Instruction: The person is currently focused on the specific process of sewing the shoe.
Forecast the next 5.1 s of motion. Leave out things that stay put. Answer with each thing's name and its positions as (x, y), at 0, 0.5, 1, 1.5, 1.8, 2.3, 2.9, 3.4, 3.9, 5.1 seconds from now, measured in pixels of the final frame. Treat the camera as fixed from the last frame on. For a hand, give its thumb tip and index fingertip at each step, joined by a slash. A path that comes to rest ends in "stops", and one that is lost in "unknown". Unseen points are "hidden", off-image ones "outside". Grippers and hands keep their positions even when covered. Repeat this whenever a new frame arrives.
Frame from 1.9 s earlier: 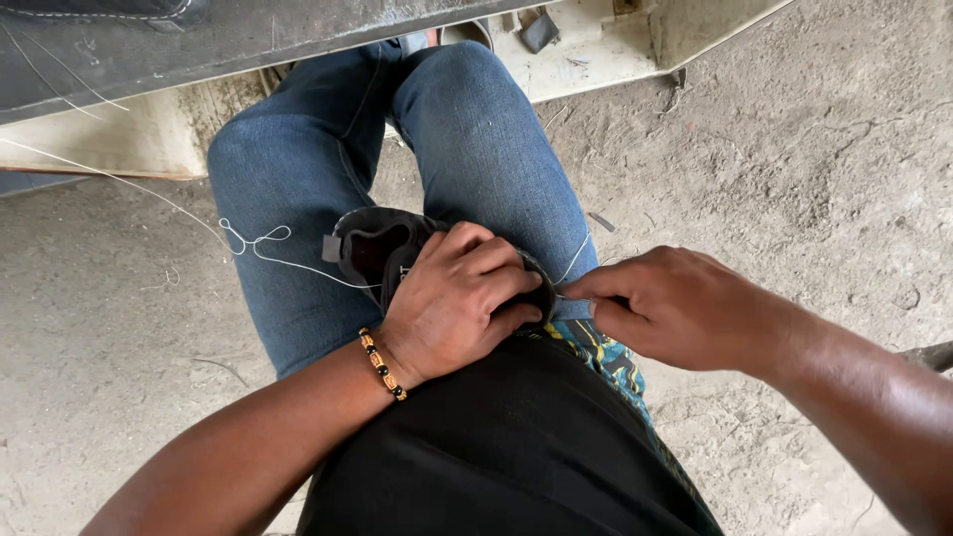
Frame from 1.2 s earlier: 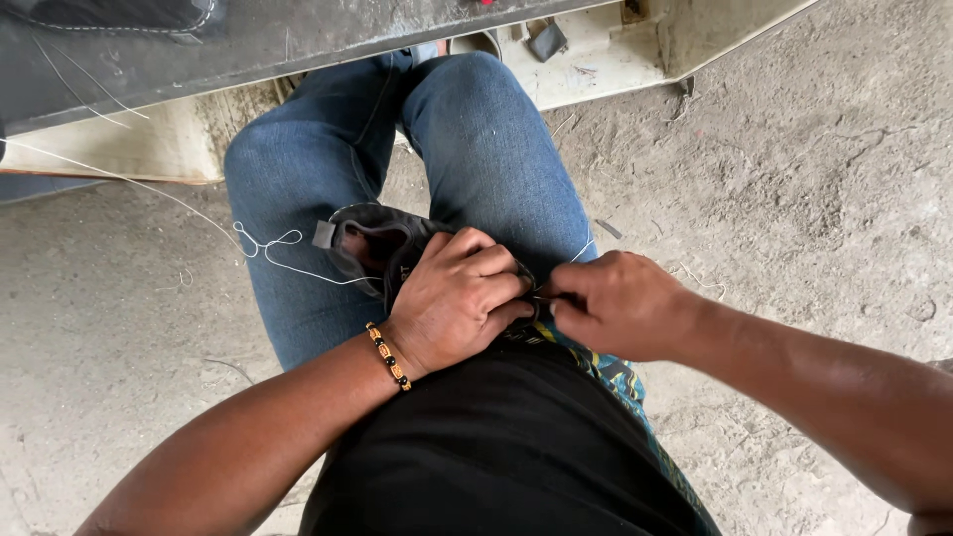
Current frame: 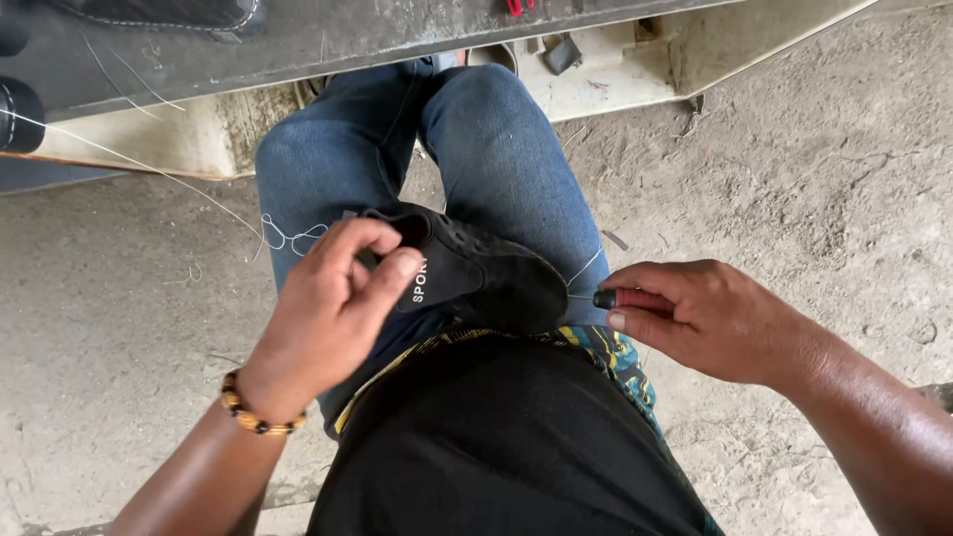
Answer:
black SPORT shoe: (459, 275) (467, 282) (466, 290) (470, 289) (466, 289) (466, 264) (426, 268) (408, 250) (412, 249) (434, 265)
red-handled sewing awl: (633, 299) (626, 316) (614, 334) (598, 337) (597, 326) (626, 249) (629, 239) stops
long white thread: (280, 238) (280, 238) (280, 238) (280, 238) (280, 238) (280, 238) (306, 250) (243, 290) (261, 249) (273, 244)
left hand: (422, 275)/(409, 261) (464, 300)/(480, 317) (486, 338)/(467, 345) (491, 369)/(476, 371) (488, 379)/(473, 368) (382, 287)/(392, 255) (350, 308)/(352, 302) (349, 351)/(374, 339) (206, 250)/(210, 235) (438, 286)/(438, 289)
right hand: (613, 330)/(604, 304) (612, 339)/(604, 305) (596, 363)/(603, 344) (592, 353)/(614, 341) (582, 339)/(584, 342) (607, 277)/(600, 252) (467, 292)/(415, 255) (441, 297)/(414, 274) (450, 288)/(431, 278) (445, 291)/(432, 284)

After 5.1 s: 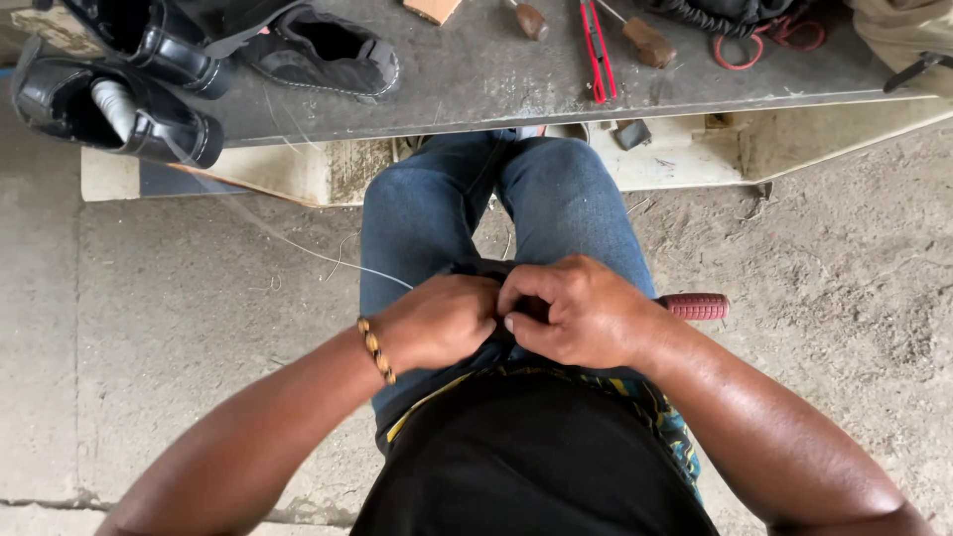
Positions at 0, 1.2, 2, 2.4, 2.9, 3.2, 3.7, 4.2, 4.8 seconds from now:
black SPORT shoe: (499, 305) (540, 327) (544, 302) (536, 305) (533, 300) (539, 298) stops
red-handled sewing awl: (688, 307) (656, 334) (659, 319) (698, 317) (853, 342) (674, 321) (698, 308) (716, 313) (706, 317)
long white thread: (365, 270) (345, 256) (369, 238) (372, 243) (368, 255) (376, 247) (387, 267) (369, 270) (368, 266)
left hand: (498, 325)/(498, 328) (462, 393)/(497, 376) (524, 329)/(546, 331) (528, 334)/(542, 316) (518, 305)/(534, 296) (481, 311)/(499, 302) (363, 278)/(374, 253) (432, 304)/(436, 266) (420, 306)/(423, 280)
right hand: (508, 328)/(497, 320) (643, 350)/(667, 357) (651, 336)/(665, 346) (633, 333)/(708, 336) (827, 333)/(838, 360) (620, 337)/(654, 330) (671, 318)/(666, 300) (687, 321)/(682, 303) (677, 326)/(672, 306)

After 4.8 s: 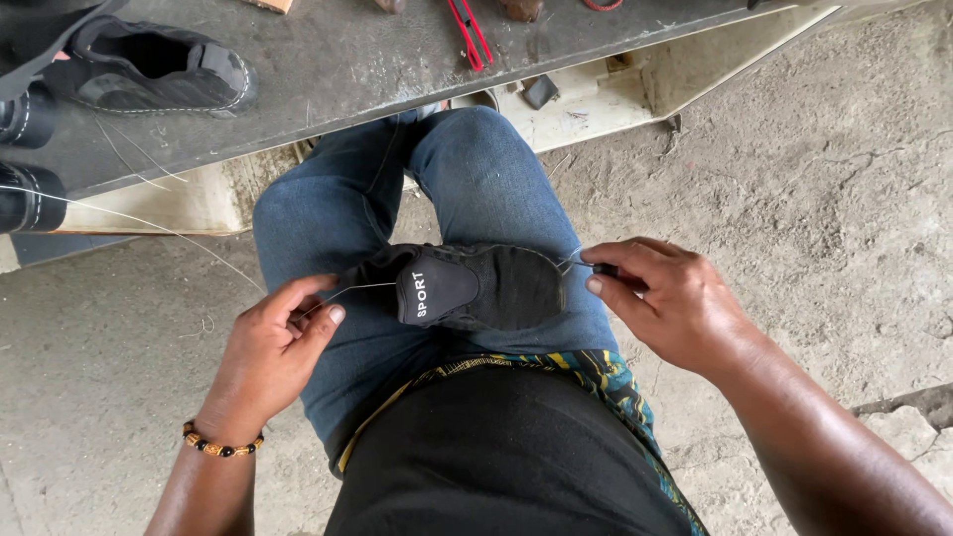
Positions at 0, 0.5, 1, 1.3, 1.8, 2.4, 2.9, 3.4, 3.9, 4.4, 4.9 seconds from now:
black SPORT shoe: (459, 286) (459, 286) (459, 286) (459, 286) (461, 285) (457, 283) (418, 271) (420, 277) stops
red-handled sewing awl: (618, 274) (628, 274) (617, 277) (611, 278) (595, 275) (618, 292) (634, 304) (614, 322) (615, 318) (620, 317) (629, 305)
long white thread: (268, 293) (321, 305) (290, 283) (295, 292) (261, 278) (297, 269) (293, 259) (287, 265) stops
left hand: (339, 322)/(338, 294) (320, 321)/(320, 311) (337, 345)/(336, 357) (397, 329)/(400, 303) (388, 326)/(371, 313) (321, 309)/(306, 293) (544, 330)/(540, 271) (533, 331)/(529, 278) (540, 320)/(536, 283) stops

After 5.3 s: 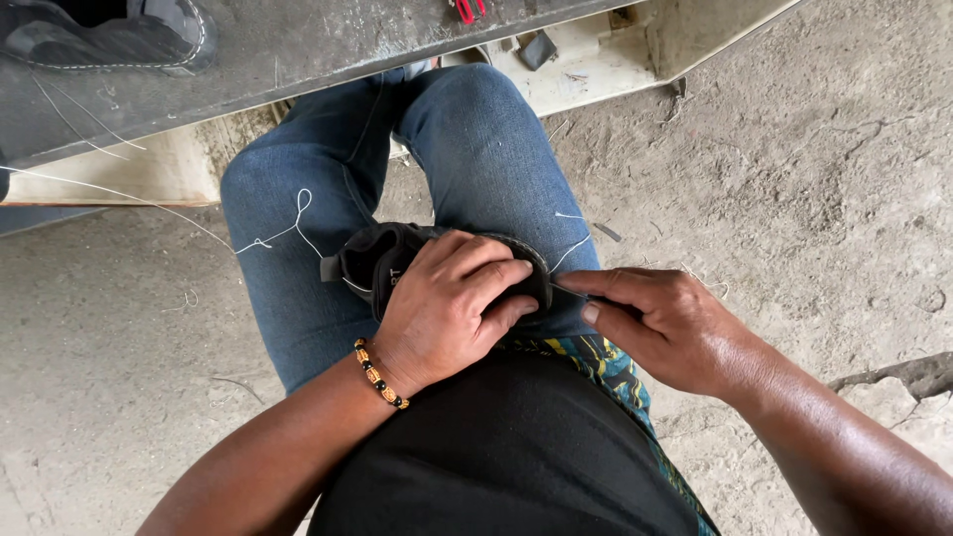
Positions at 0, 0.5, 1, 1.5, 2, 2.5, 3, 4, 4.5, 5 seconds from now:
black SPORT shoe: (411, 262) (415, 265) (410, 266) (408, 265) (405, 266) (443, 270) (391, 269) (386, 275) (436, 279) (478, 301)
red-handled sewing awl: (618, 307) (617, 306) (582, 282) (562, 282) (584, 286) (587, 239) (614, 251) (614, 251) (614, 251) (605, 266)
long white thread: (268, 241) (268, 241) (268, 241) (268, 241) (268, 241) (268, 241) (276, 310) (296, 249) (269, 277) (265, 273)
left hand: (538, 305)/(534, 277) (543, 302)/(539, 289) (538, 298)/(528, 297) (529, 297)/(518, 300) (540, 306)/(532, 285) (357, 322)/(324, 251) (280, 447)/(293, 444) (418, 332)/(404, 356) (453, 359)/(460, 339) (451, 341)/(483, 324)
right hand: (594, 315)/(565, 291) (593, 300)/(570, 291) (572, 296)/(579, 309) (552, 301)/(564, 300) (559, 303)/(568, 293) (535, 267)/(524, 235) (413, 299)/(394, 288) (405, 333)/(413, 342) (395, 362)/(391, 357) (594, 287)/(592, 273)

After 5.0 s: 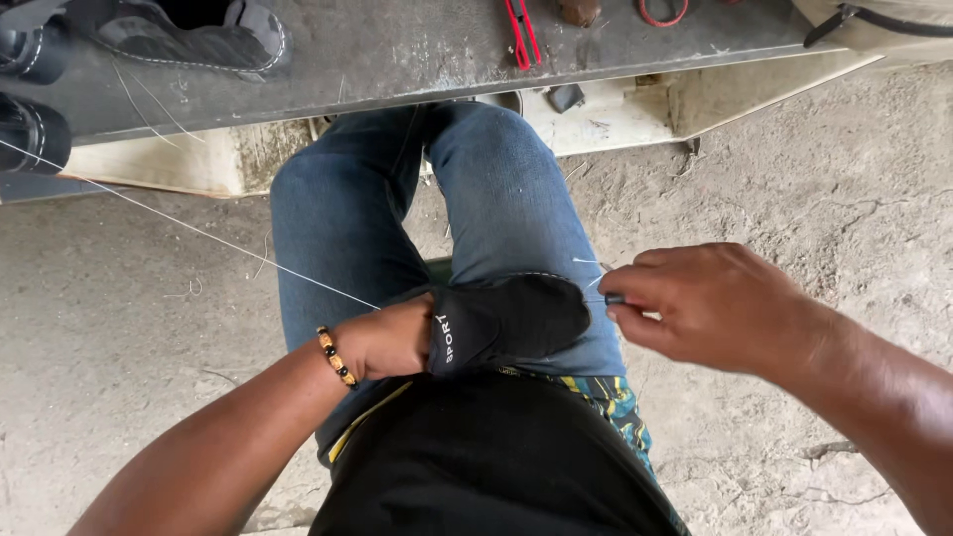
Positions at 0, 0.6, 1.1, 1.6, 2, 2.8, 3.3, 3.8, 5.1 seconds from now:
black SPORT shoe: (491, 320) (494, 320) (487, 318) (484, 303) (480, 297) (481, 299) (486, 301) (475, 296) (481, 290)
red-handled sewing awl: (625, 301) (613, 312) (616, 315) (632, 299) (649, 295) (649, 317) (623, 327) outside (629, 292)
long white thread: (283, 268) (288, 261) (295, 259) (295, 242) (294, 240) (299, 239) (294, 239) (293, 241) (294, 228)
left hand: (463, 356)/(495, 343) (468, 355)/(495, 336) (467, 344)/(493, 329) (477, 354)/(492, 329) (476, 347)/(486, 327) (473, 341)/(485, 322) (479, 329)/(491, 310) (473, 322)/(494, 294) (481, 314)/(484, 293)
right hand: (616, 319)/(613, 306) (592, 327)/(624, 327) (601, 322)/(603, 313) (589, 314)/(640, 311) (588, 315)/(650, 305) (624, 323)/(614, 310) (614, 305)/(592, 311) outside/(935, 277) (596, 309)/(608, 294)

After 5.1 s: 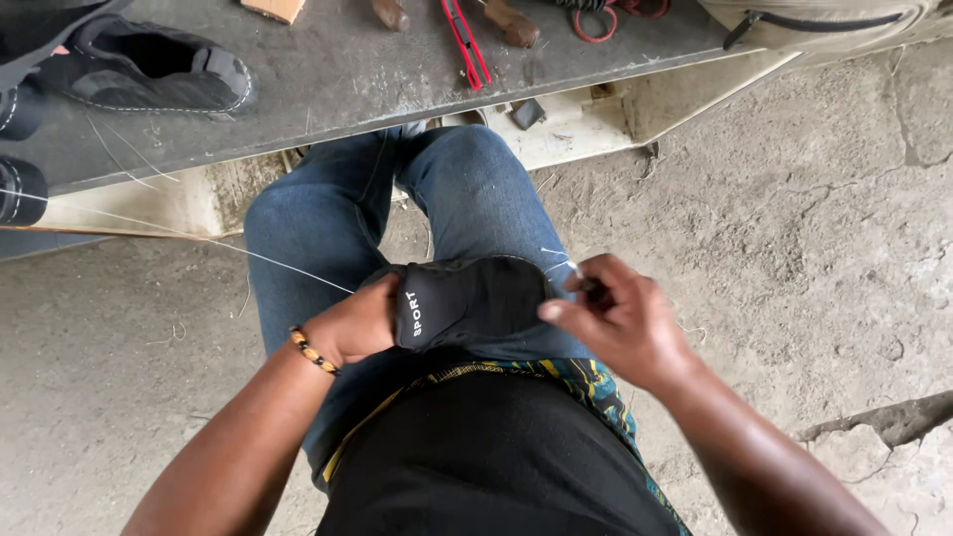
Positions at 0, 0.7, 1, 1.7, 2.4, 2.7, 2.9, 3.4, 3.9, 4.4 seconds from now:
black SPORT shoe: (454, 301) (451, 300) (455, 299) (455, 299) (455, 299) (455, 299) (463, 300) (455, 300) (490, 289) (415, 288)
red-handled sewing awl: (596, 290) (576, 288) (602, 283) (617, 290) (628, 284) (657, 310) (586, 285) (573, 287) (773, 267) (620, 315)
long white thread: (276, 262) (241, 294) (278, 290) (358, 293) (292, 293) (290, 302) (290, 296) (252, 319) (284, 305) (294, 303)
left hand: (457, 324)/(459, 304) (160, 309)/(172, 296) (271, 308)/(257, 274) (340, 322)/(341, 295) (296, 365)/(299, 377) (391, 344)/(392, 321) (397, 341)/(392, 323) (344, 333)/(300, 378) (490, 336)/(462, 287) (537, 319)/(527, 277)
right hand: (565, 308)/(576, 294) (537, 304)/(562, 297) (584, 297)/(575, 281) (591, 296)/(583, 284) (607, 295)/(608, 310) (636, 277)/(626, 294) (536, 303)/(576, 282) (539, 302)/(577, 294) (768, 221)/(764, 210) (605, 324)/(586, 288)

